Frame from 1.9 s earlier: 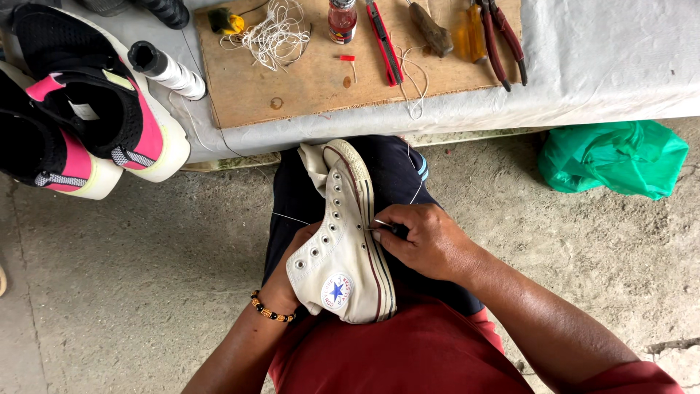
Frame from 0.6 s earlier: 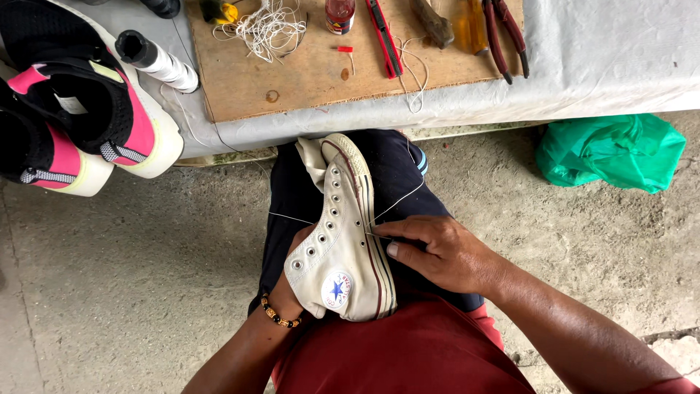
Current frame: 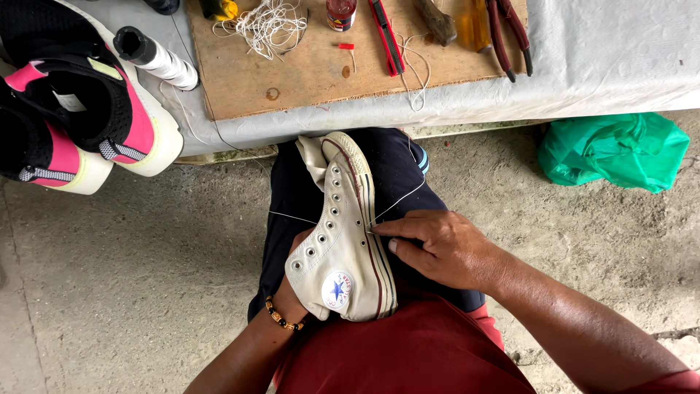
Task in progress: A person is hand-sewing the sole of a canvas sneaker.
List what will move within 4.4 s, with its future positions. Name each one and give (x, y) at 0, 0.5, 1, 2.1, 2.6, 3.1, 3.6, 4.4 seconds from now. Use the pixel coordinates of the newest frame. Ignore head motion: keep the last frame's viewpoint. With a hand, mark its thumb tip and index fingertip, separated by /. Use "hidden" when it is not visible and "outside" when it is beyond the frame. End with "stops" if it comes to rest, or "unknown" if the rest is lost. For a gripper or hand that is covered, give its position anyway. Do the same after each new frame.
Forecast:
sewing awl with dark red handle: (398, 238) (388, 235) (384, 234) (384, 228) (383, 229) (395, 230) (427, 233) (412, 229)
white stitching thread: (400, 199) (400, 199) (400, 199) (400, 199) (411, 195) (404, 203) (394, 212) (388, 224)
left hand: (354, 253)/(347, 248) (362, 256)/(355, 243) (362, 256)/(356, 237) (351, 259)/(347, 227) (323, 238)/(329, 227) (346, 251)/(347, 243) (348, 250)/(337, 252) (301, 225)/(294, 206)
right hand: (395, 239)/(374, 227) (384, 233)/(372, 233) (377, 234)/(368, 236) (375, 233)/(380, 228) (379, 235)/(387, 229) (370, 238)/(409, 226) (422, 214)/(407, 223) (390, 227)/(381, 220)

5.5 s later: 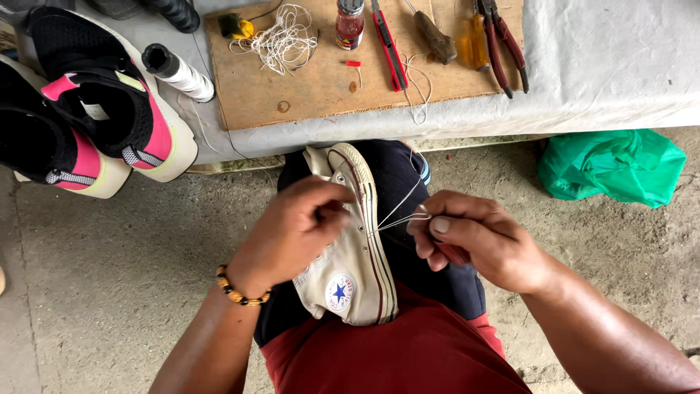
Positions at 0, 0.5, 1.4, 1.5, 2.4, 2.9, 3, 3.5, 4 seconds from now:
sewing awl with dark red handle: (445, 244) (457, 271) (487, 165) (479, 175) (399, 234) (395, 237) (395, 237) (394, 234) (417, 234)
white stitching thread: (397, 220) (414, 216) (459, 164) (420, 196) (402, 202) stops
left hand: (347, 220)/(358, 200) (397, 164)/(404, 164) (413, 206)/(423, 200) (407, 202)/(430, 156) (354, 234)/(358, 233) (351, 236)/(359, 248) (349, 237)/(357, 249) (340, 242)/(344, 249) (324, 264)/(329, 267)
right hand: (437, 226)/(413, 234) (428, 295)/(420, 289) (477, 143)/(486, 131) (456, 175)/(472, 171) (381, 239)/(379, 232) (376, 241)/(374, 237) (376, 240)/(375, 237) (380, 239)/(378, 236) (400, 238)/(405, 232)

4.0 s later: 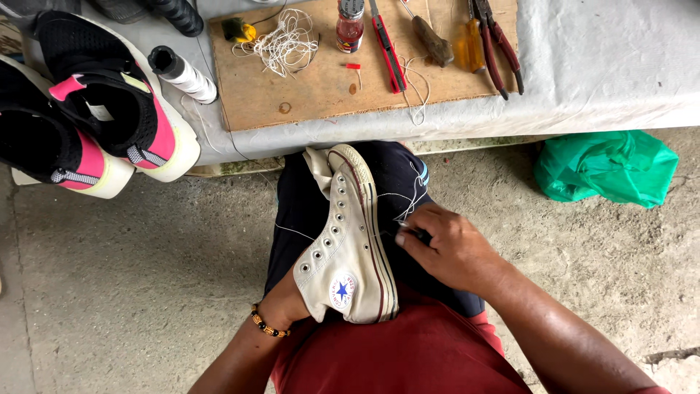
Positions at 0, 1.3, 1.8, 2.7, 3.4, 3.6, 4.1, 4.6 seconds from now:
sewing awl with dark red handle: (417, 233) (406, 242) (407, 245) (405, 245) (386, 241) (376, 244) (391, 237) (393, 239)
left hand: (325, 264)/(329, 267) (339, 257)/(342, 249) (344, 262)/(347, 250) (356, 261)/(345, 261) (351, 259)/(340, 260) (351, 258)/(341, 257) (337, 235)/(350, 227) (319, 248)/(326, 251)
right hand: (401, 237)/(406, 231) (400, 251)/(383, 234) (403, 253)/(386, 234) (400, 242)/(381, 235) (382, 243)/(373, 245) (387, 243)/(389, 249) (388, 244)/(384, 237) (390, 245)/(389, 239)

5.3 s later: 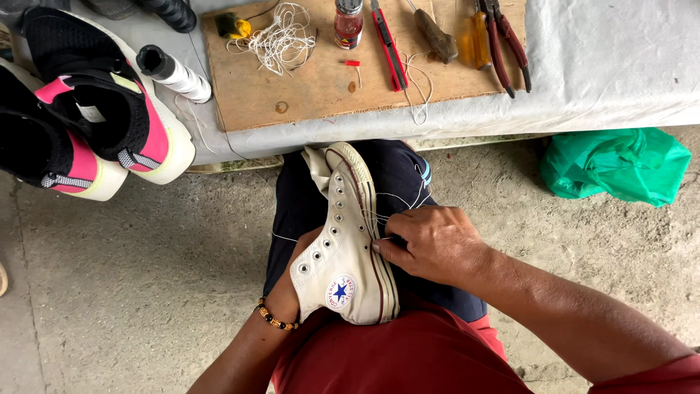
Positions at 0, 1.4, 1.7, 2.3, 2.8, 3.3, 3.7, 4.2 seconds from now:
sewing awl with dark red handle: (394, 240) (409, 235) (417, 238) (449, 254) (473, 277) (455, 233) (411, 241) (428, 203)
white stitching thread: (397, 208) (390, 219) (390, 220) (400, 229) (418, 234) (406, 200) (379, 211) (383, 191)
left hand: (346, 244)/(343, 249) (336, 284)/(346, 252) (336, 282)/(348, 247) (290, 207)/(295, 179) (393, 192)/(389, 197) (387, 218)/(377, 220) (367, 189)/(375, 182) (352, 203)/(362, 188)
right hand: (380, 245)/(393, 237) (394, 237)/(383, 228) (399, 236)/(389, 228) (440, 236)/(416, 244) (452, 315)/(441, 286) (428, 245)/(423, 228) (397, 244)/(399, 237) (398, 204)/(396, 212)

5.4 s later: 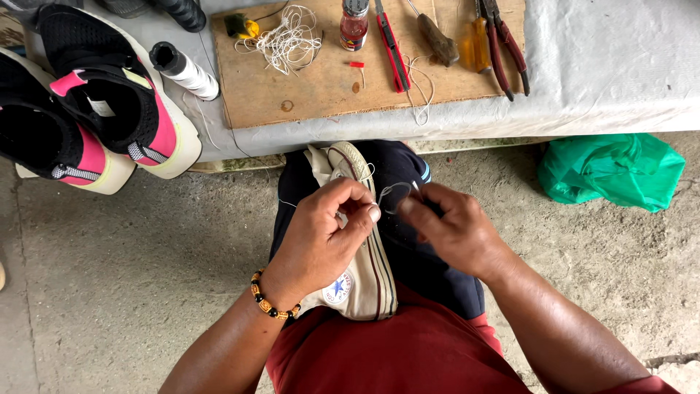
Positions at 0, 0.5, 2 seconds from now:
sewing awl with dark red handle: (429, 204) (420, 235) (461, 212)
white stitching thread: (390, 193) (396, 204) (385, 229)
left hand: (371, 208)/(372, 212) (372, 193)/(386, 163) (365, 169)/(367, 163)
right hand: (404, 205)/(407, 216) (411, 244)/(423, 239) (445, 214)/(415, 170)

